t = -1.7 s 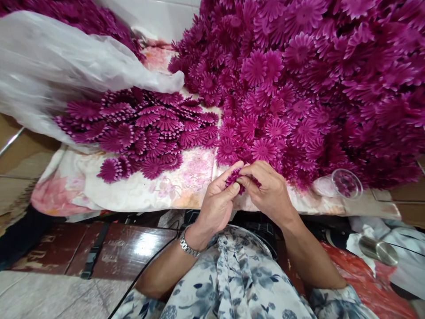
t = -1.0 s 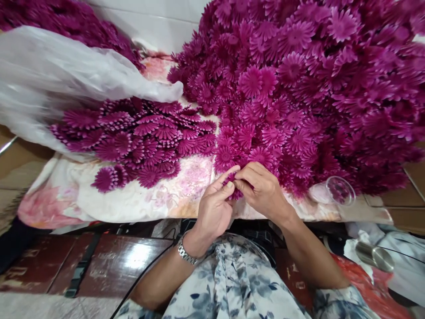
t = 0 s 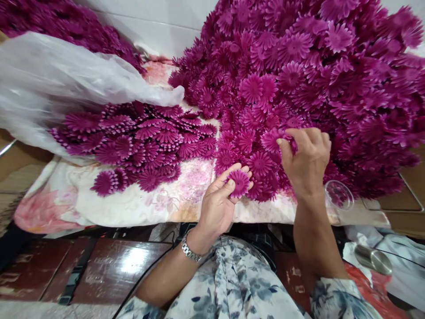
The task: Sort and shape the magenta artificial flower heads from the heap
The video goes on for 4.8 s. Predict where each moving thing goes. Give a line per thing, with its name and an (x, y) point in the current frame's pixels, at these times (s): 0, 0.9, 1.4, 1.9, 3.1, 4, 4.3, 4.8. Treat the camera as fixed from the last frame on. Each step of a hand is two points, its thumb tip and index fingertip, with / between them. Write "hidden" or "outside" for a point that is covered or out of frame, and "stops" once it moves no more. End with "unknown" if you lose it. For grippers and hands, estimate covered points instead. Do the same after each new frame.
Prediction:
magenta flower head: hidden hidden (261, 172) (274, 141) hidden hidden hidden hidden
right hand: (277, 145)/(282, 139) (240, 181)/(240, 180) (253, 170)/(257, 160) (279, 146)/(280, 145) (269, 155)/(265, 155) (241, 180)/(238, 185) (261, 163)/(259, 163) (267, 158)/(271, 145)

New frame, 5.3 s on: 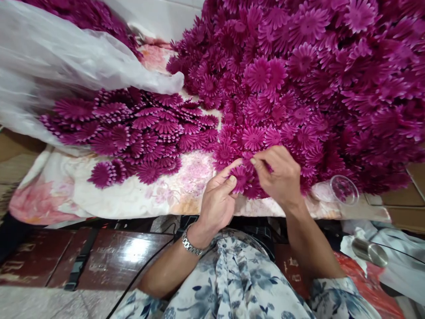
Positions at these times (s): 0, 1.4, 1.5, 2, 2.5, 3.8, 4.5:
stack of magenta flower heads: (240, 178) (235, 178) (234, 177) (235, 178) (233, 177) (232, 179) (226, 180)
left hand: (241, 175)/(242, 160) (234, 174)/(236, 159) (233, 174)/(237, 159) (233, 174)/(237, 160) (238, 176)/(240, 161) (236, 177)/(238, 162) (225, 173)/(228, 160)
right hand: (252, 161)/(251, 167) (266, 149)/(267, 141) (245, 168)/(245, 164) (278, 137)/(279, 133) (239, 172)/(237, 178) (238, 173)/(235, 181) (250, 171)/(246, 175)

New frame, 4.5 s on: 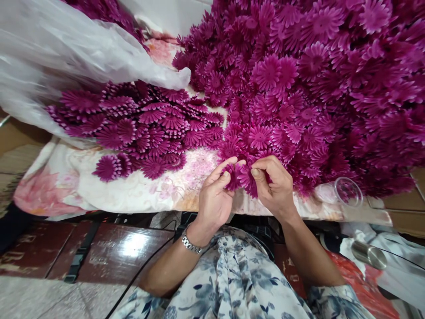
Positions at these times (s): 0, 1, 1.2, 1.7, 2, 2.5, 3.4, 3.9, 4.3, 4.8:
stack of magenta flower heads: (232, 177) (232, 188) (229, 188) (225, 189) (238, 193) (234, 185) (243, 195) (242, 193) (239, 197) (238, 192)
magenta flower head: (249, 178) (251, 183) (253, 181) (256, 180) (260, 187) hidden hidden hidden hidden hidden
left hand: (232, 170)/(234, 157) (244, 180)/(240, 178) (240, 178)/(238, 174) (238, 179)/(238, 172) (254, 187)/(256, 188) (242, 179)/(234, 177) (252, 191)/(253, 199) (246, 191)/(245, 196) (245, 196)/(241, 194) (245, 190)/(236, 184)
right hand: (257, 168)/(253, 172) (252, 176)/(251, 177) (257, 175)/(258, 178) (257, 176)/(267, 189) (248, 182)/(262, 193) (263, 180)/(264, 180) (249, 186)/(260, 194) (246, 192)/(256, 195) (252, 190)/(256, 199) (254, 191)/(250, 191)

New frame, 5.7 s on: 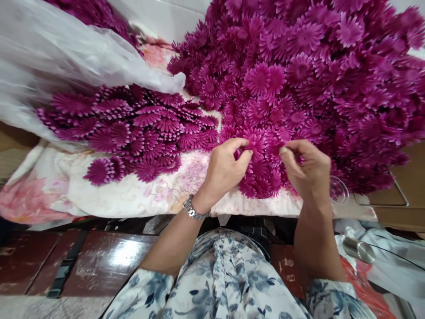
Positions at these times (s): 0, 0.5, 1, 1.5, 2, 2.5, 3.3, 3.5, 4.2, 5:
stack of magenta flower heads: (242, 152) (233, 169) (225, 185) (224, 190) (225, 196) (230, 194) (226, 192) (227, 193) (228, 193) (226, 195)
left hand: (248, 154)/(252, 151) (238, 165)/(244, 163) (229, 164)/(230, 160) (222, 185)/(227, 174) (229, 201)/(233, 181) (227, 193)/(229, 177) (223, 189)/(228, 173) (228, 193)/(232, 178) (226, 193)/(230, 178) (225, 197)/(229, 182)
right hand: (282, 153)/(280, 153) (275, 164)/(271, 163) (268, 165)/(265, 164) (231, 193)/(229, 187) (231, 195)/(229, 198) (269, 169)/(267, 163) (261, 170)/(263, 163) (228, 192)/(228, 195) (241, 186)/(242, 181) (264, 174)/(263, 176)

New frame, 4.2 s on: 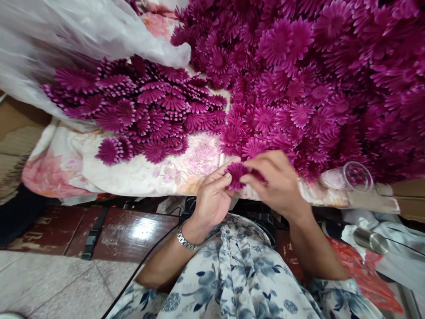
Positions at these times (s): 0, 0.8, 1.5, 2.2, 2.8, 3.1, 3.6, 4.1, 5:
left hand: (234, 174)/(239, 159) (233, 178)/(237, 163) (239, 184)/(243, 164) (235, 179)/(239, 166) (242, 186)/(248, 176) (240, 184)/(245, 165) (240, 183)/(242, 162) (238, 185)/(238, 159) (236, 187)/(237, 158)
right hand: (250, 168)/(251, 162) (277, 154)/(275, 157) (240, 176)/(236, 181) (287, 146)/(285, 137) (241, 176)/(240, 179) (252, 173)/(243, 170) (243, 176)/(245, 174) (264, 167)/(258, 170) (239, 190)/(238, 165)

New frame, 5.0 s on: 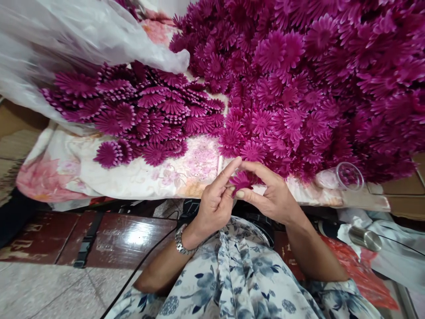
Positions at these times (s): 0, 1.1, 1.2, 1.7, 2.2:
stack of magenta flower heads: (241, 182) (248, 180) (248, 181) (252, 174) hidden
left hand: (236, 188)/(237, 159) (249, 187)/(255, 178) (250, 185)/(255, 183) (243, 172)/(241, 173) (240, 146)/(243, 146)
right hand: (239, 190)/(238, 166) (254, 179)/(250, 166) (254, 180)/(250, 165) (261, 182)/(260, 166) (255, 175)/(281, 137)

